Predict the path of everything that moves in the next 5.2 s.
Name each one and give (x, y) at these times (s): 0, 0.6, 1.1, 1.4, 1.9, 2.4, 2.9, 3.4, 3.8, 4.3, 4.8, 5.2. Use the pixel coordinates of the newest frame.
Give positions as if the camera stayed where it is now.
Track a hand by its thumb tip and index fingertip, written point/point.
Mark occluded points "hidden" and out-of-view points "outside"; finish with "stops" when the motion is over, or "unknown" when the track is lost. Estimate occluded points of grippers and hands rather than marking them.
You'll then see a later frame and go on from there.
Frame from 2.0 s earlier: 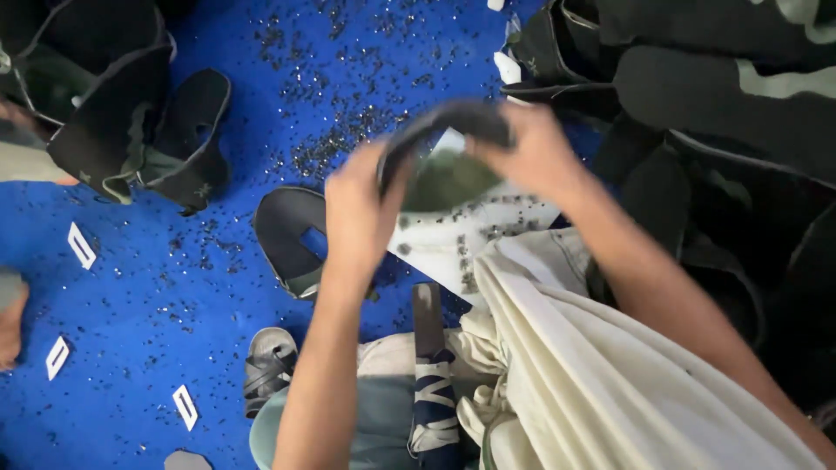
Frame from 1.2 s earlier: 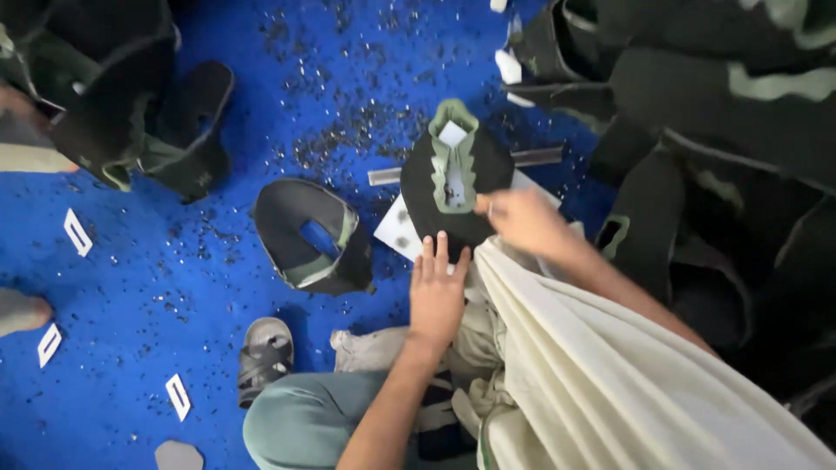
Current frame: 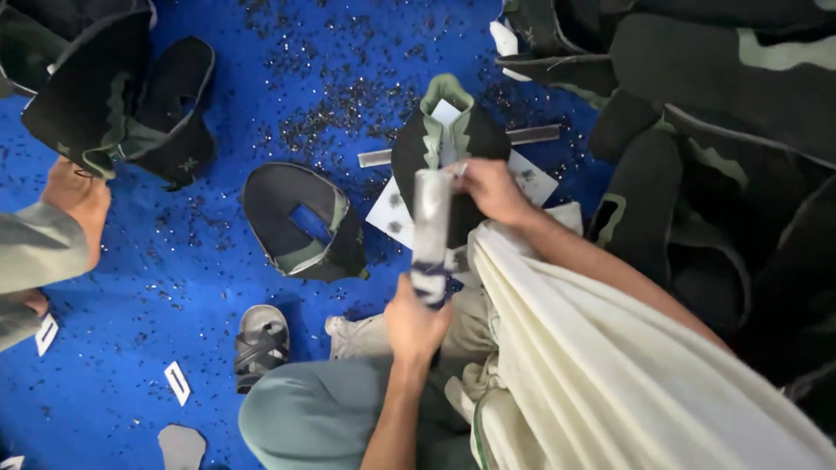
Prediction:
flat metal bar with cloth-wrapped handle: (428, 261) (394, 339) (337, 380) (425, 246) (353, 381) (387, 286) (377, 324) (424, 254) (393, 298) (378, 301) (419, 256) (306, 403)
slim metal hole punch: (461, 171) (459, 163) (470, 121) (459, 138) (461, 110) (475, 91) (465, 101) (486, 97) (492, 120) (433, 154) stops
left hand: (452, 296)/(420, 273) (441, 290)/(414, 285) (423, 329)/(368, 314) (448, 279)/(416, 254) (417, 319)/(364, 321) (429, 297)/(398, 287) (453, 278)/(399, 270) (446, 277)/(421, 263) (428, 313)/(399, 307) (420, 313)/(390, 310) (435, 288)/(408, 281) (400, 352)/(358, 368)
right hand: (461, 178)/(446, 172) (455, 168)/(444, 164) (458, 134)/(454, 133) (456, 146)/(442, 140) (456, 118)/(442, 106) (470, 81)/(462, 91) (461, 107)/(452, 103) (484, 86)/(474, 98) (491, 121)/(479, 132) (425, 161)/(422, 165) (440, 188)/(416, 176) (426, 147)/(423, 148)

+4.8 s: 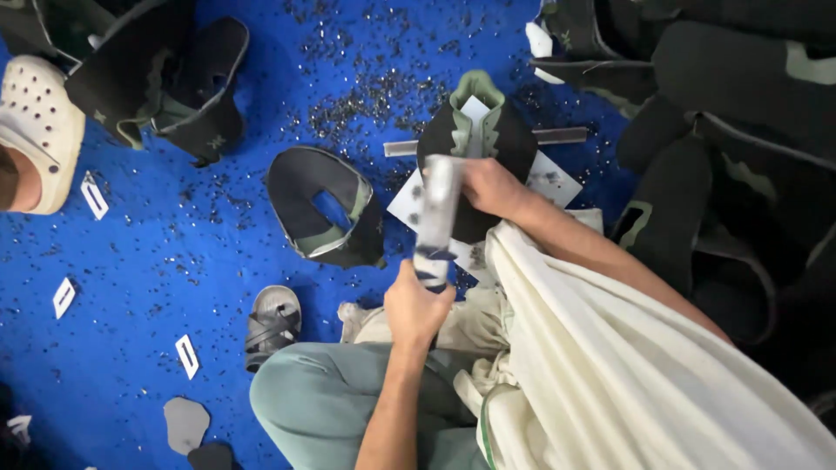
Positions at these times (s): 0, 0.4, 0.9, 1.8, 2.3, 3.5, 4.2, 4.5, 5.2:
black shoe upper with green trim: (325, 206) (325, 206) (325, 206) (325, 206) (325, 206) (325, 206) (306, 185) (418, 142) (456, 214)
flat metal bar with cloth-wrapped handle: (434, 248) (323, 382) (402, 260) (360, 365) (385, 287) (393, 309) stops
slim metal hole punch: (455, 144) (456, 142) (460, 118) (459, 103) (462, 89) (532, 112) (514, 127) hidden hidden
left hand: (447, 281)/(421, 273) (416, 339)/(374, 351) (437, 282)/(409, 272) (417, 303)/(374, 303) (428, 294)/(398, 287) (440, 135)/(411, 125) (367, 231)/(329, 204) (431, 251)/(442, 225) (435, 211)/(427, 199)
right hand: (458, 182)/(435, 168) (447, 139)/(444, 140) (454, 114)/(450, 127) (454, 108)/(450, 114) (456, 80)/(453, 94) (531, 108)/(520, 99) (501, 136)/(488, 129) (492, 143)/(465, 149) (484, 206)/(470, 182)

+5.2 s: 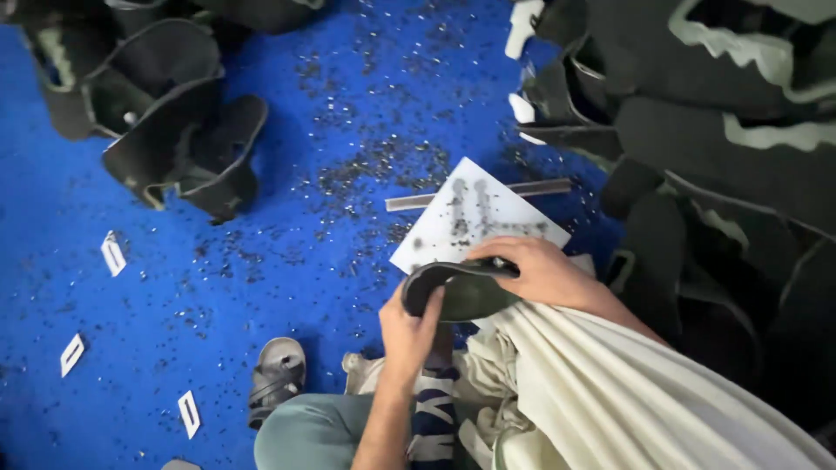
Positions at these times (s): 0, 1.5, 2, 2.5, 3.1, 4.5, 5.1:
black shoe upper with green trim: (460, 287) (485, 212) stops
flat metal bar with cloth-wrapped handle: (435, 385) (446, 374) (341, 427) (425, 325) (451, 301) (437, 310) (440, 293)
slim metal hole punch: hidden (492, 207) (486, 217) (502, 189) (500, 201) (503, 153) (516, 141)
left hand: (440, 285)/(432, 273) (457, 413)/(422, 357) (437, 415)/(380, 351) (461, 341)/(432, 335) (472, 327)/(449, 315) (466, 328)/(438, 319) (462, 324)/(438, 310)
right hand: (487, 280)/(473, 257) (483, 216)/(485, 217) (485, 222)/(469, 216) (497, 185)/(492, 193) (490, 206)/(479, 205) (501, 147)/(491, 152) (508, 142)/(501, 154)

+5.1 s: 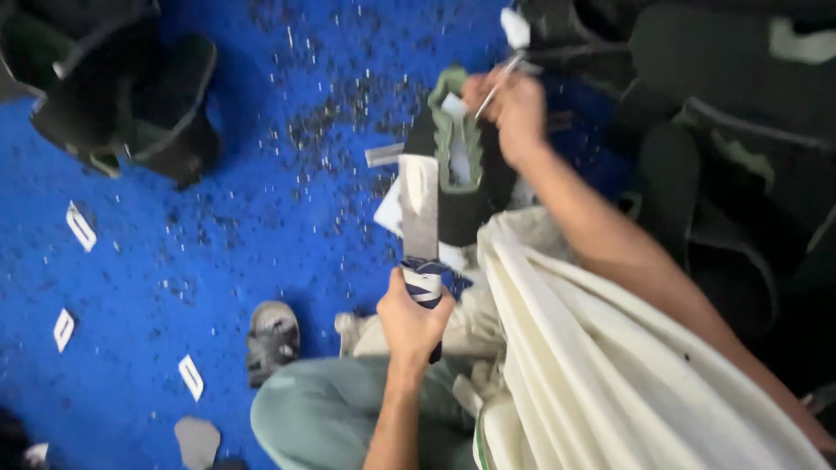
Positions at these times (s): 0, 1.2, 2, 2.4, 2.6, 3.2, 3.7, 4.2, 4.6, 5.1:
black shoe upper with green trim: (457, 159) (457, 159) (457, 159) (457, 159) (457, 159) (457, 159) (422, 107) hidden hidden hidden
black shoe upper with green trim: (745, 72) (745, 72) (745, 72) (745, 72) (745, 72) (745, 72) (745, 72) (745, 72) (637, 151) (426, 202)
flat metal bar with cloth-wrapped handle: (421, 261) (343, 405) (415, 268) (409, 273) (408, 269) (419, 288) (448, 359) stops
slim metal hole punch: (498, 85) (440, 154) (446, 144) (436, 153) (458, 96) (470, 118) (524, 129) (512, 158) hidden hidden
left hand: (446, 292)/(421, 279) (411, 358)/(369, 359) (434, 292)/(410, 282) (435, 271)/(409, 258) (427, 291)/(403, 285) (435, 322)/(408, 305) (385, 103)/(350, 83) (698, 133)/(654, 52) (487, 204)/(469, 183) (424, 230)/(414, 216)
right hand: (488, 87)/(482, 102) (434, 160)/(430, 161) (435, 147)/(430, 146) (435, 148)/(427, 140) (444, 98)/(435, 107) (462, 111)/(454, 114) (509, 135)/(500, 124) (494, 164)/(486, 159) (510, 169)/(498, 164) (449, 248)/(443, 173)

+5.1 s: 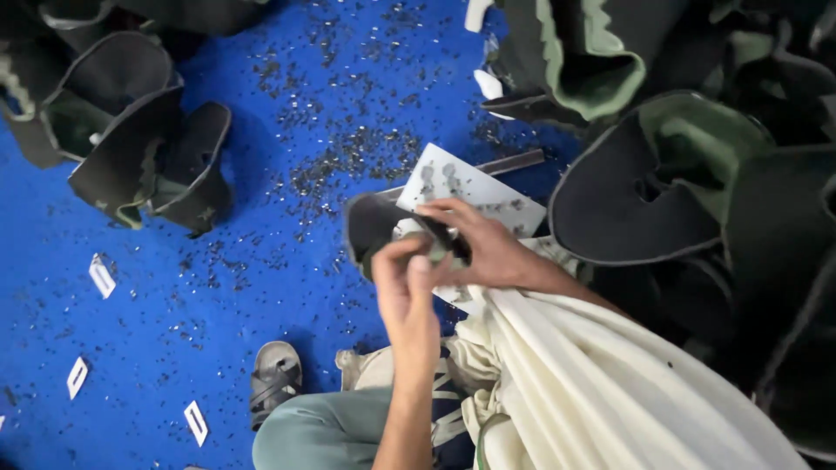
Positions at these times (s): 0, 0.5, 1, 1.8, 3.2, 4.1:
black shoe upper with green trim: (405, 238) (438, 252) (444, 198) (448, 188) (456, 182) (456, 182)
flat metal bar with cloth-wrapped handle: (447, 398) (447, 398) (447, 398) (447, 398) (416, 287) (440, 317)
slim metal hole punch: hidden hidden (493, 216) (527, 180) (466, 185) (463, 175)
left hand: (407, 263)/(397, 250) (411, 248)/(402, 246) (411, 260)/(429, 226) (431, 225)/(393, 203) (470, 329)/(444, 300) (456, 346)/(452, 326)
right hand: (433, 279)/(421, 208) (464, 245)/(456, 214) (509, 206)/(462, 184) (532, 187)/(515, 174) (459, 195)/(449, 198) (458, 183)/(456, 184)

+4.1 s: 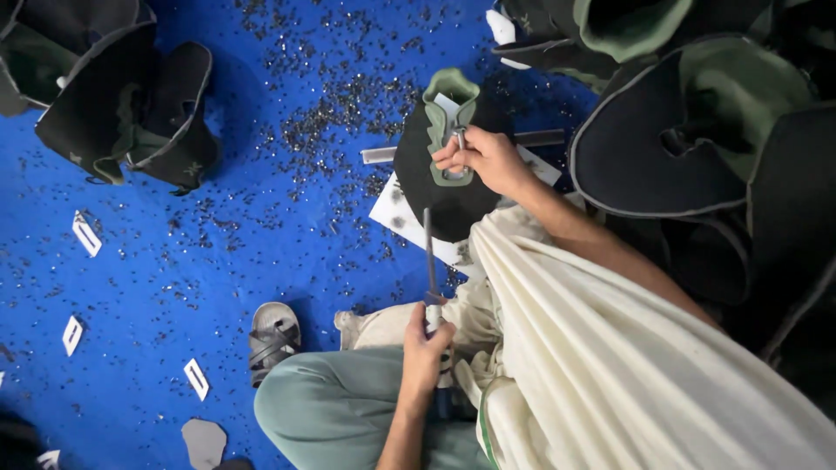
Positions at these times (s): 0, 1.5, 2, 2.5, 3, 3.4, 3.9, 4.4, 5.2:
flat metal bar with cloth-wrapped handle: (434, 300) (402, 261) (416, 248) (436, 243) (417, 248) (386, 293) (407, 264) (392, 294) (371, 282)
slim metal hole punch: (461, 144) (478, 93) (484, 96) (478, 100) (454, 107) (435, 137) (432, 147) (429, 156) (434, 94)
left hand: (451, 326)/(447, 306) (438, 277)/(408, 270) (445, 266)/(419, 260) (451, 263)/(426, 249) (441, 245)/(411, 233) (424, 306)/(398, 303) (430, 289)/(406, 279) (426, 286)/(397, 275) (414, 293)/(382, 291)
right hand: (456, 153)/(453, 155) (469, 98)/(463, 105) (468, 103)/(460, 108) (467, 91)/(460, 95) (451, 110)/(439, 98) (434, 133)/(429, 138) (425, 176)/(417, 171) (426, 160)/(415, 154) (423, 98)/(418, 104)

